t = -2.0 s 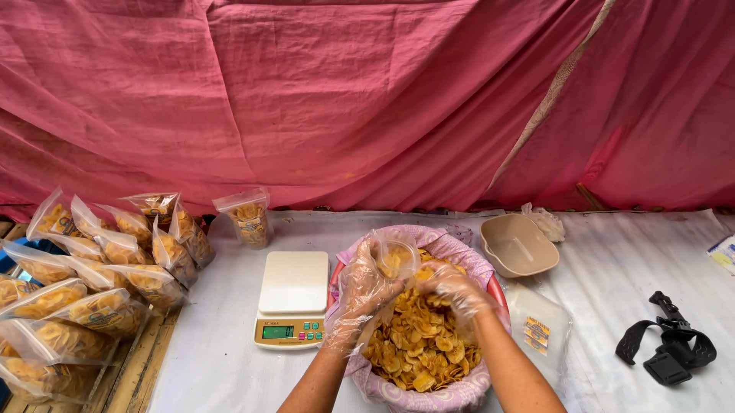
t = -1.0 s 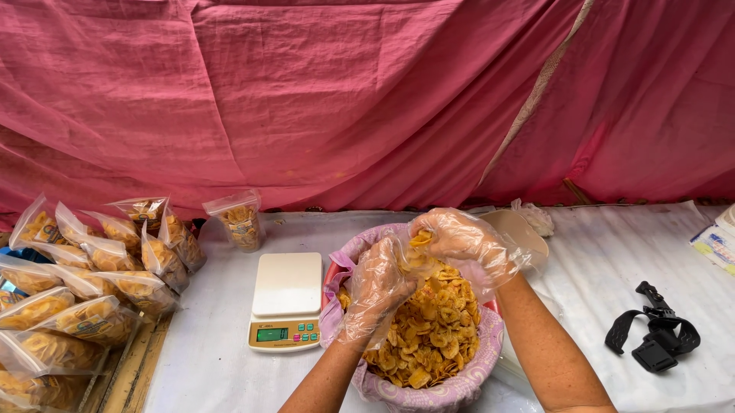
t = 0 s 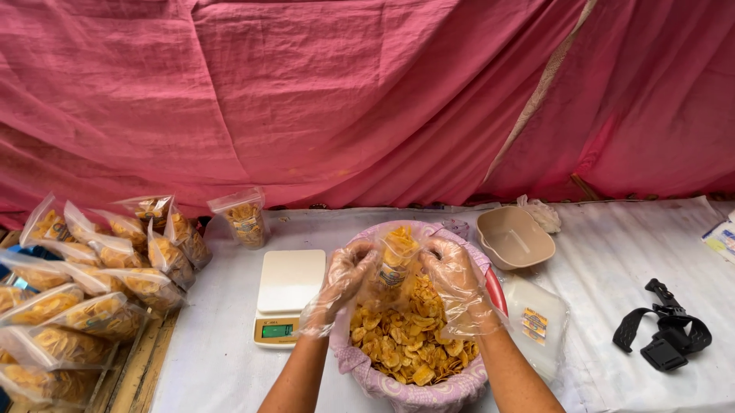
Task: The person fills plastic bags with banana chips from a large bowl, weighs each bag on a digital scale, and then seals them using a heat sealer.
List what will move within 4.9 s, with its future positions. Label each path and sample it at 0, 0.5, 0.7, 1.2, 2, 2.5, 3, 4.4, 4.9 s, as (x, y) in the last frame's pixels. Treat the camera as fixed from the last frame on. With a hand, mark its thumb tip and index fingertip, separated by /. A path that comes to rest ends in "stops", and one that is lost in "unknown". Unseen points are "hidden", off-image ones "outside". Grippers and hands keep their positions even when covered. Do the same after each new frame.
clear plastic pouch of banana chips: (395, 264) (403, 271) (402, 275) (405, 275) (399, 271) (388, 277) (392, 263) (407, 269) (401, 261)
left hand: (377, 258)/(379, 252) (383, 267)/(385, 268) (384, 269)/(383, 270) (389, 267)/(391, 265) (373, 287)/(377, 285) (390, 314)/(382, 251) (398, 291)/(394, 246) (413, 297)/(414, 245) (407, 291)/(403, 240)
right hand: (422, 257)/(416, 257) (430, 256)/(430, 257) (436, 255)/(434, 256) (431, 251)/(429, 253) (422, 278)/(417, 267) (413, 277)/(404, 269) (422, 340)/(408, 308) (429, 251)/(423, 229) (440, 227)/(433, 212)

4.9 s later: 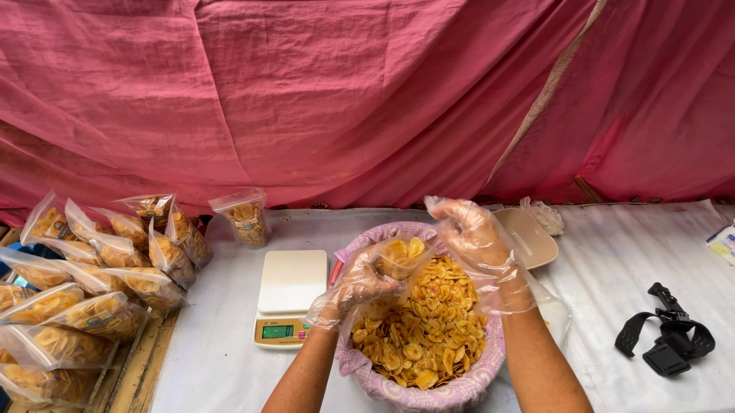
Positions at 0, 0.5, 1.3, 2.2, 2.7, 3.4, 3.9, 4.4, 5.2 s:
clear plastic pouch of banana chips: (401, 262) (384, 269) (372, 246) (281, 259) stops
pinch of banana chips: hidden hidden hidden hidden hidden hidden hidden (383, 276) (310, 237)
left hand: (406, 292)/(402, 240) (390, 298)/(388, 247) (383, 268)/(377, 234) (295, 278)/(282, 252) (294, 284)/(282, 241) (271, 292)/(253, 251) (273, 291)/(254, 257) (265, 291)/(247, 261) (275, 290)/(249, 248)
right hand: (439, 227)/(432, 212) (409, 265)/(404, 257) (433, 276)/(430, 262) (436, 317)/(434, 308) (441, 318)/(440, 310) (406, 351)/(401, 295) (392, 323)/(388, 310) (388, 289)/(384, 283) (311, 236)/(307, 229)

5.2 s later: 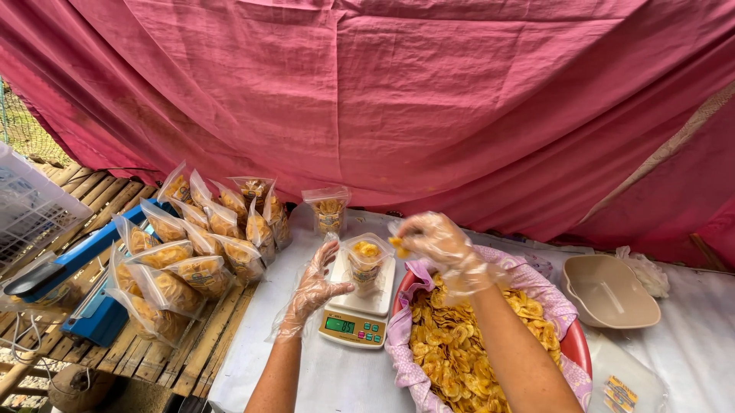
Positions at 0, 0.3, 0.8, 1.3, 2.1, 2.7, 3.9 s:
pinch of banana chips: (399, 245) (359, 245) hidden hidden hidden hidden hidden
left hand: (354, 289)/(335, 243) (359, 285)/(339, 236) (347, 286)/(329, 244) (329, 282)/(318, 258) (331, 279)/(324, 259) (319, 278)/(313, 261) (313, 283)/(309, 271)
right hand: (400, 245)/(397, 237) (361, 242)/(356, 237) (422, 233)/(422, 226) (453, 334)/(445, 307) (373, 235)/(373, 230) (458, 286)/(460, 285) (463, 306)/(466, 298)

